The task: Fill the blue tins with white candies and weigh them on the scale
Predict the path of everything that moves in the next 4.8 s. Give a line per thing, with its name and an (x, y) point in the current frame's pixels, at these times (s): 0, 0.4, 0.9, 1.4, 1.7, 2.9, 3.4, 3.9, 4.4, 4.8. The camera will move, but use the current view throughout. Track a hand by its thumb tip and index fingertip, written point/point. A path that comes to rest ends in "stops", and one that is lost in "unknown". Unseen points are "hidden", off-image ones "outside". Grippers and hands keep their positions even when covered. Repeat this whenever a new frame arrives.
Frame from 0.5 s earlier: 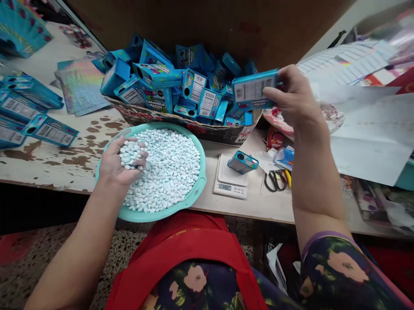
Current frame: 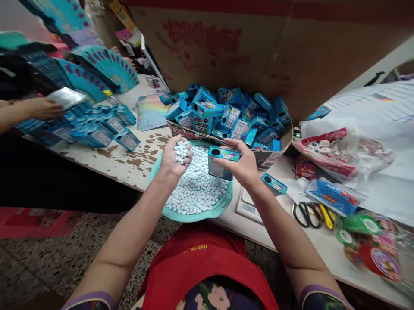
blue candy tin: (222, 162) (202, 158) (201, 164) (204, 160) (213, 162) (203, 165) (205, 163) (206, 165) (208, 164) (205, 162)
handful of white candies: (182, 152) (190, 148) (190, 154) (190, 154) (189, 153) (188, 150) (191, 154) (194, 152) (193, 155) (195, 156)
left hand: (185, 136)/(184, 141) (192, 129)/(187, 134) (192, 130)/(188, 134) (194, 129)/(192, 137) (189, 136)/(189, 143) (186, 129)/(186, 136) (198, 133)/(190, 138) (198, 126)/(193, 139) (198, 127)/(194, 137) (198, 123)/(194, 134)
right hand: (213, 160)/(222, 142) (192, 165)/(197, 147) (192, 170)/(199, 148) (191, 166)/(201, 145) (201, 165)/(213, 146) (196, 170)/(201, 152) (194, 167)/(201, 145) stops

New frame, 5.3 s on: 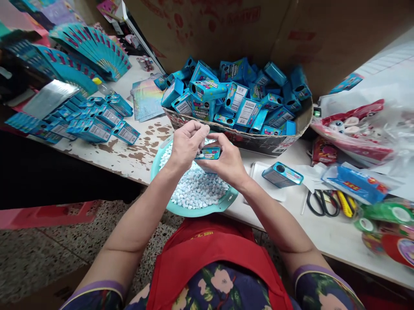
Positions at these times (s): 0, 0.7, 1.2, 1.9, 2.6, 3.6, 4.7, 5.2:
blue candy tin: (282, 175) (282, 175) (282, 175) (282, 175) (282, 175) (282, 175) (285, 165) (123, 128)
blue candy tin: (208, 156) (230, 165) (340, 227) (315, 228) (315, 228) (312, 230) (322, 228) (280, 176)
left hand: (212, 124)/(206, 134) (195, 140)/(194, 141) (210, 147)/(212, 146) (286, 165)/(280, 166) (295, 165)/(281, 162) (275, 163)/(276, 167) (270, 164)/(266, 164) (139, 137)/(132, 140)
right hand: (198, 160)/(205, 137) (220, 169)/(231, 146) (331, 223)/(359, 216) (313, 225)/(327, 224) (314, 224)/(327, 224) (308, 226)/(324, 225) (314, 221)/(328, 223) (277, 178)/(288, 171)

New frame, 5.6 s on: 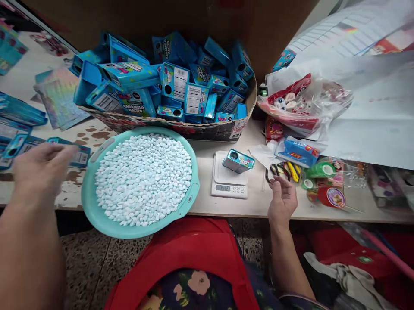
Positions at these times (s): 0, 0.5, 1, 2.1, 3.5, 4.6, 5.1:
blue candy tin: (238, 161) (238, 161) (238, 161) (238, 161) (53, 182) (37, 171) (37, 171)
blue candy tin: (129, 75) (129, 75) (129, 75) (129, 75) (129, 75) (184, 161) (175, 192)
right hand: (275, 181)/(278, 176) (267, 185)/(270, 182) (262, 184)/(265, 180) (265, 185)/(266, 182) (210, 105)/(213, 91) (178, 168)/(184, 149) (164, 187)/(173, 173)

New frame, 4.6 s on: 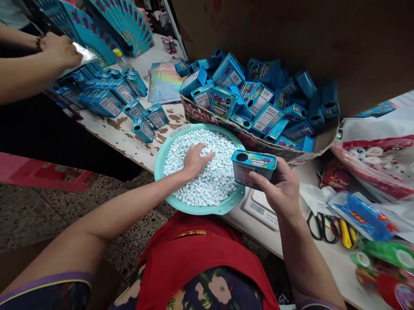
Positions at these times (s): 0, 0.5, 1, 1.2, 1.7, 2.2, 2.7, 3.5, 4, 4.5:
blue candy tin: (254, 169) (235, 190) (223, 172) (226, 172) (228, 164) (226, 167) (227, 163) (244, 162) (234, 171) (220, 165)
handful of white candies: hidden (201, 154) (210, 145) (214, 146) (215, 147) (217, 148) (214, 147) hidden hidden (207, 145)
left hand: (212, 154)/(206, 149) (209, 137)/(207, 142) (217, 125)/(213, 127) (223, 127)/(216, 128) (228, 128)/(219, 128) (236, 127)/(226, 130) (228, 117)/(224, 133) (220, 155)/(221, 151) (211, 141)/(206, 149) (214, 125)/(207, 126)
right hand: (248, 172)/(256, 158) (231, 182)/(235, 173) (215, 174)/(223, 161) (216, 171)/(225, 161) (221, 170)/(229, 156) (219, 168)/(228, 156) (221, 169)/(228, 156) (237, 172)/(252, 156) (230, 175)/(241, 162) (215, 170)/(222, 159)

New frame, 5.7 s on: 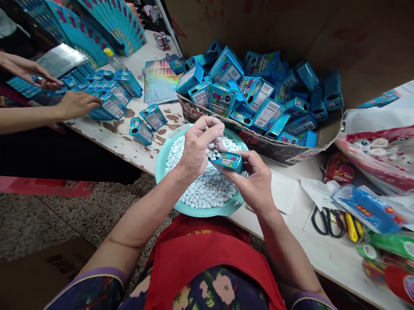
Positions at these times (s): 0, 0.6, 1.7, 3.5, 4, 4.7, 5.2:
blue candy tin: (226, 162) (221, 161) (238, 167) (290, 186) stops
left hand: (226, 123)/(220, 129) (227, 121)/(217, 125) (220, 163)/(221, 158) unknown
right hand: (223, 169)/(229, 156) (221, 168)/(226, 157) (239, 177)/(254, 162) (308, 236)/(333, 238) (305, 233)/(327, 235) (306, 226)/(322, 225) (289, 192)/(297, 190)

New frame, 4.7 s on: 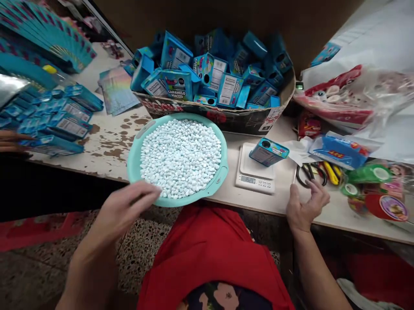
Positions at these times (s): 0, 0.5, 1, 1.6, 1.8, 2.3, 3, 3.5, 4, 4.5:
blue candy tin: (268, 152) (268, 153) (253, 159) (113, 131) (120, 122) stops
blue candy tin: (177, 86) (177, 86) (177, 86) (177, 86) (179, 85) (265, 107) (302, 200) (297, 200) (304, 179) (193, 147)
handful of white candies: hidden hidden hidden hidden hidden hidden hidden hidden (172, 144) (164, 122)
left hand: (160, 192)/(161, 197) (189, 154)/(188, 155) (243, 153)/(258, 137) (111, 128)/(96, 126) (118, 124)/(99, 117) (174, 165)/(166, 148) (206, 173)/(208, 155) (189, 152)/(189, 140) (166, 129)/(174, 134) (144, 79)/(154, 102)
right hand: (291, 183)/(304, 177) (266, 156)/(274, 152) (251, 167)/(259, 157) (186, 79)/(189, 64) (173, 89)/(177, 77) (264, 102)/(283, 81) (292, 202)/(313, 180) (301, 217)/(295, 186) (295, 171)/(305, 158) (182, 146)/(193, 133)

